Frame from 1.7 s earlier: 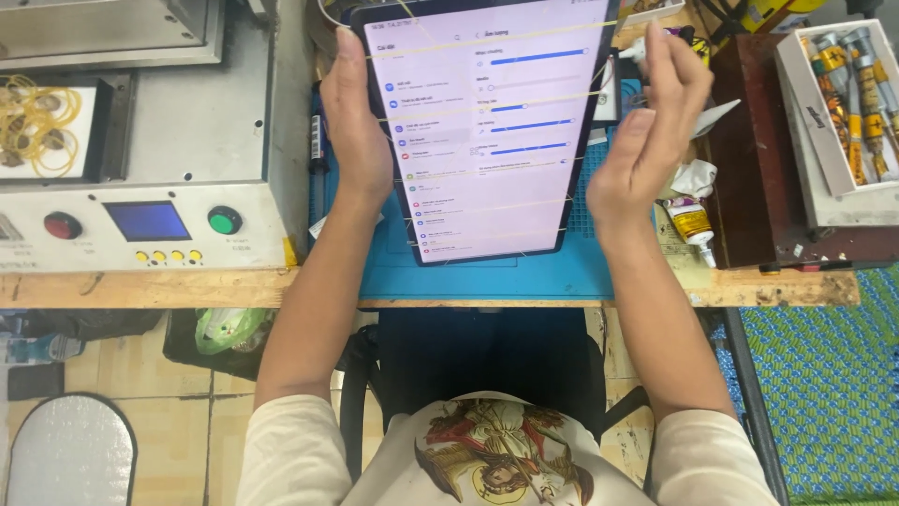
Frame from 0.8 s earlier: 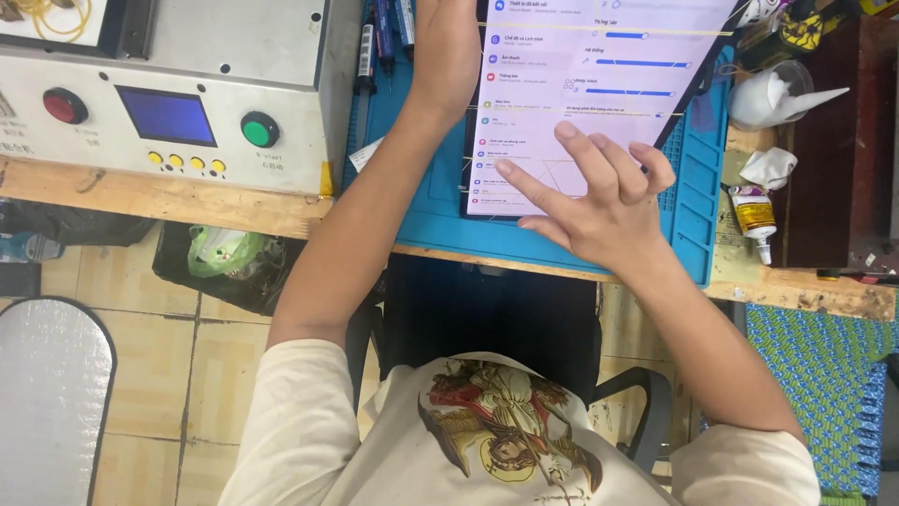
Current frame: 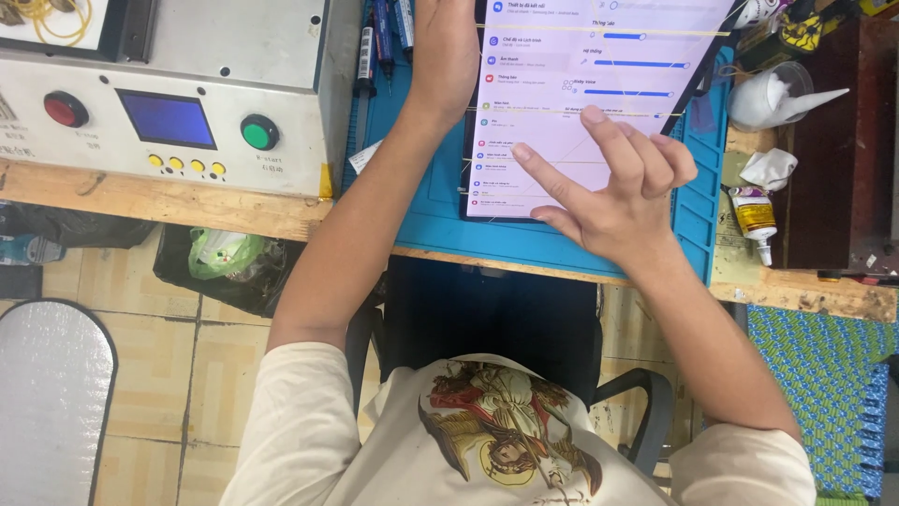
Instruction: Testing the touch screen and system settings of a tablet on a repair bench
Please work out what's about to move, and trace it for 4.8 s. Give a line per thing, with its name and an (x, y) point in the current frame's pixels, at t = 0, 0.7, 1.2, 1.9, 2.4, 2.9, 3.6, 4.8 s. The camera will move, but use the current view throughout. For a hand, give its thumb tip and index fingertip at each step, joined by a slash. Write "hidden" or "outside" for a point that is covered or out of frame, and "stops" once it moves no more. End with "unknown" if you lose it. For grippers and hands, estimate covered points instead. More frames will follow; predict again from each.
black tablet wrapped in rubber bands: (587, 70) (585, 68) (586, 72) (590, 71) (514, 129) (627, 180) (714, 179) (603, 94)
left hand: outside outside outside outside outside outside outside outside/(482, 3)
right hand: (534, 220)/(518, 146) (525, 209)/(514, 135) (531, 178)/(527, 87) (753, 120)/(714, 72) (551, 323)/(555, 231) (805, 263)/(758, 174) outside/(834, 136) (570, 229)/(712, 151)

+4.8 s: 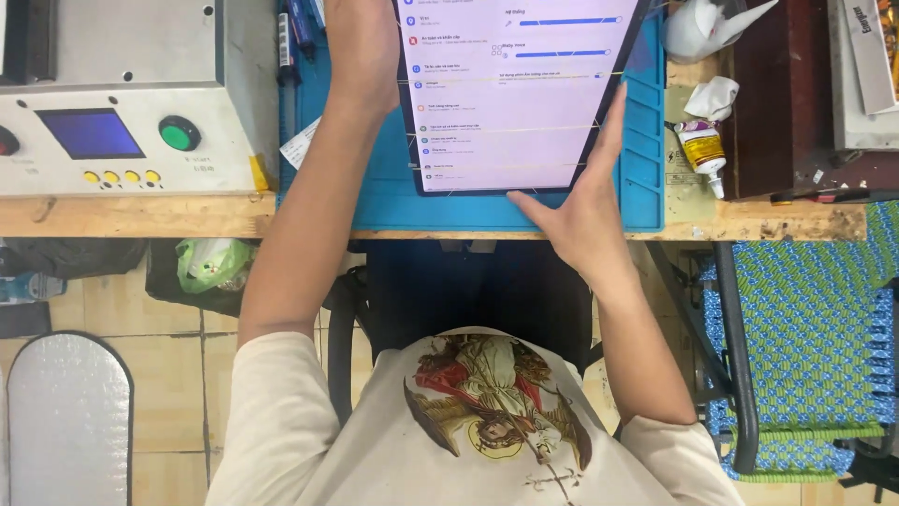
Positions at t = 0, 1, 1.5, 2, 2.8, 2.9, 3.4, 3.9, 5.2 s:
black tablet wrapped in rubber bands: (513, 49) (515, 44) (506, 40) (511, 45) (510, 44) (512, 46) (511, 42) (513, 29) (504, 46)
right hand: (509, 192)/(626, 92) (557, 146)/(638, 77) (536, 205)/(540, 164) (520, 250)/(504, 175) (542, 222)/(539, 124) (544, 207)/(544, 111) (544, 223)/(535, 139) (565, 195)/(564, 117) (564, 198)/(562, 118)

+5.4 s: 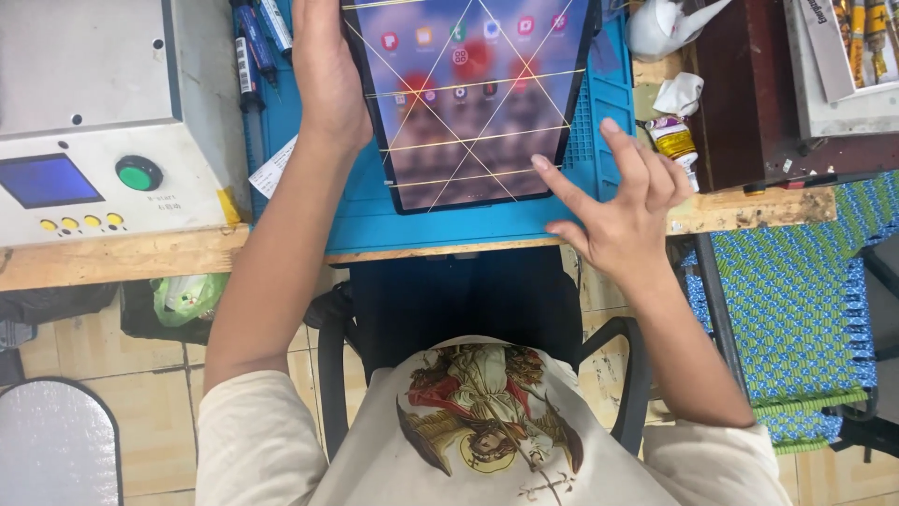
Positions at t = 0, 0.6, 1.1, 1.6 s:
black tablet wrapped in rubber bands: (471, 62) (468, 67) (471, 66) (473, 40)
right hand: (548, 231)/(538, 154) (541, 260)/(535, 185) (646, 202)/(637, 113) (667, 7)/outside

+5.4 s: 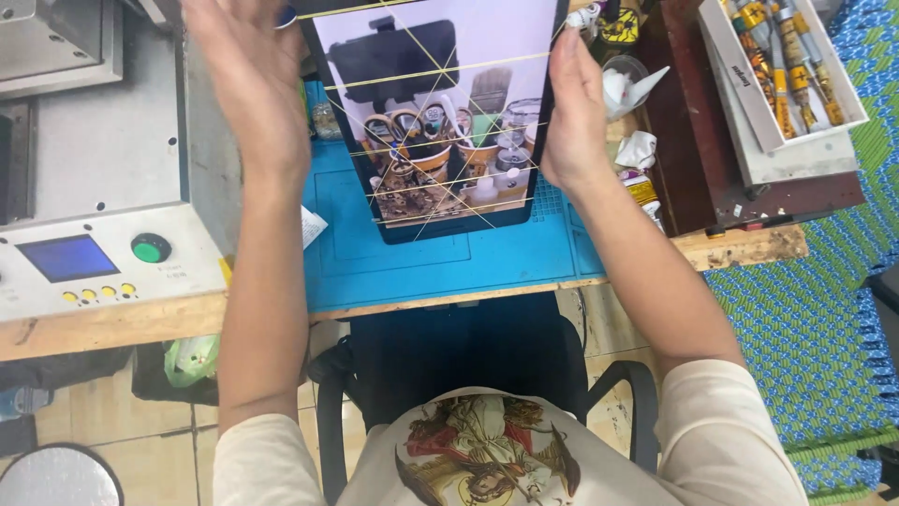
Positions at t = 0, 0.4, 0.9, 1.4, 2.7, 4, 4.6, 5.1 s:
left hand: (212, 21)/outside (289, 45)/(311, 22) (288, 51)/(309, 23) (289, 51)/(317, 21) (292, 54)/(318, 16) (295, 53)/(311, 23) (292, 54)/(316, 21) (296, 58)/(297, 25)
right hand: (570, 39)/(528, 13) (536, 96)/(543, 35) (525, 119)/(546, 34) (528, 126)/(542, 36) (546, 98)/(562, 22) (612, 107)/(611, 124) (690, 81)/(611, 127) (690, 76)/(616, 118)

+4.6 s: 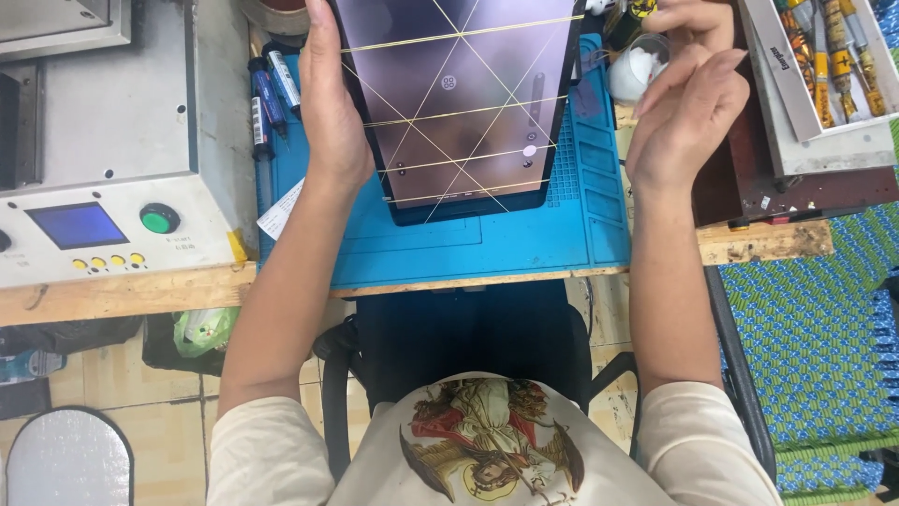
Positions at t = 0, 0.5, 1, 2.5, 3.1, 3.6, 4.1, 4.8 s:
right hand: (736, 67)/(643, 115) (733, 62)/(647, 105) (607, 71)/outside (586, 84)/outside (581, 83)/(608, 1) (532, 140)/(563, 29) (569, 95)/(606, 4) (663, 23)/(642, 41)

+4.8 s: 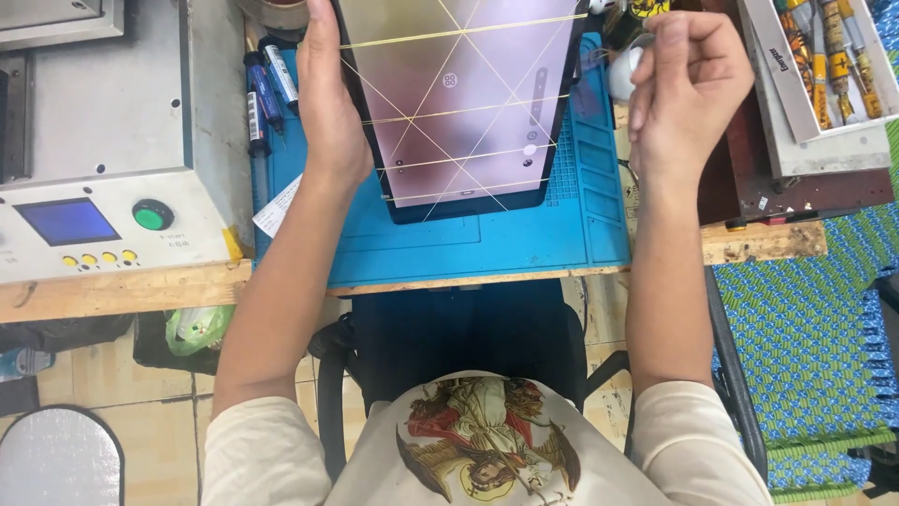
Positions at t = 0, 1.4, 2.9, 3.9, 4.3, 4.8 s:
left hand: (312, 21)/outside (312, 22)/outside (316, 29)/outside (317, 36)/outside (316, 38)/(326, 2) (326, 45)/(340, 6)
right hand: (665, 21)/(643, 39) (540, 138)/(574, 18) (526, 153)/(556, 27) (535, 133)/(552, 30) (527, 148)/(555, 30) (475, 192)/(582, 94)

